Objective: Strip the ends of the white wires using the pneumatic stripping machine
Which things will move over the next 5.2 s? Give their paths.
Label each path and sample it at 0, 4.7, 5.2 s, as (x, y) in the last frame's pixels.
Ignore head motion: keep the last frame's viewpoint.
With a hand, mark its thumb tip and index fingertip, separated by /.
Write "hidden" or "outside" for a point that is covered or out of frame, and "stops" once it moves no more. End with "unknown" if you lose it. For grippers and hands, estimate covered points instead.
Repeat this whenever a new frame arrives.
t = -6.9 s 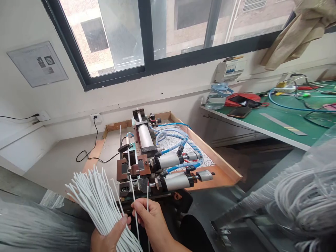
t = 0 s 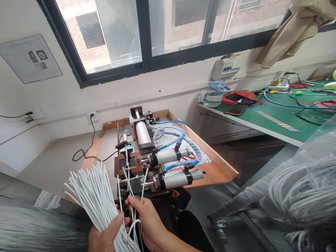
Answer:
small bunch of white wires: (141, 197) (150, 212) (145, 207)
right hand: (130, 195)/(127, 203) (131, 226)/(133, 237) (131, 223)/(130, 230)

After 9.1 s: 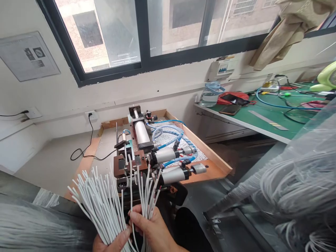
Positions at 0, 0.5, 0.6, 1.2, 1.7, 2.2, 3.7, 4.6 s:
large bundle of white wires: hidden hidden hidden (103, 211) (107, 205) (105, 203) (105, 206) (104, 210)
small bunch of white wires: (147, 203) (151, 204) (151, 205) (174, 218) hidden hidden hidden hidden
small bunch of white wires: hidden hidden hidden hidden (132, 200) (134, 194) (145, 193) (148, 200)
right hand: (132, 213)/(134, 216) (137, 223)/(140, 232) (138, 221)/(141, 231) (189, 175)/(193, 163) (132, 198)/(128, 207) (135, 189)/(131, 194) (128, 198)/(128, 207) (131, 204)/(131, 213)

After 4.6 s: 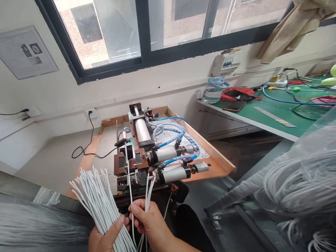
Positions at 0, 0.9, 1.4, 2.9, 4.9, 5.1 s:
large bundle of white wires: (104, 209) (102, 208) (103, 205) (103, 206) (97, 210) (96, 203)
small bunch of white wires: (148, 200) (146, 196) (140, 193) (147, 192) hidden hidden
single white wire: hidden hidden hidden hidden (141, 239) (140, 229)
left hand: (123, 215)/(121, 214) (123, 215)/(120, 213) (125, 216)/(122, 215) (124, 214)/(120, 213) (117, 209)/(114, 203) (116, 203)/(113, 197)
right hand: (131, 203)/(131, 212) (131, 197)/(129, 204) (124, 202)/(126, 207) (132, 194)/(132, 202) unknown

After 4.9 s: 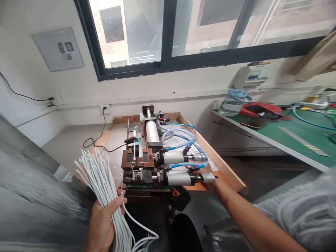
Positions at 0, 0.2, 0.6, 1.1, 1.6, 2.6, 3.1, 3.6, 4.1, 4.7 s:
large bundle of white wires: (106, 193) (105, 187) (112, 172) (117, 163) (125, 154) (118, 167) (106, 187) (108, 186) (108, 183) (111, 188)
single white wire: (141, 225) (141, 217) (147, 196) (148, 187) (153, 177) (149, 190) (142, 205) (139, 188) (138, 183) (150, 189)
red-handled scissors: hidden hidden hidden (211, 130) (154, 156) hidden hidden hidden hidden hidden
left hand: (123, 195)/(120, 190) (123, 190)/(120, 185) (128, 177)/(125, 174) (132, 164)/(127, 162) (138, 155)/(134, 151) (134, 170)/(130, 165) (125, 189)/(121, 185) (122, 186)/(119, 183) (123, 187)/(121, 188) (130, 197)/(127, 194)

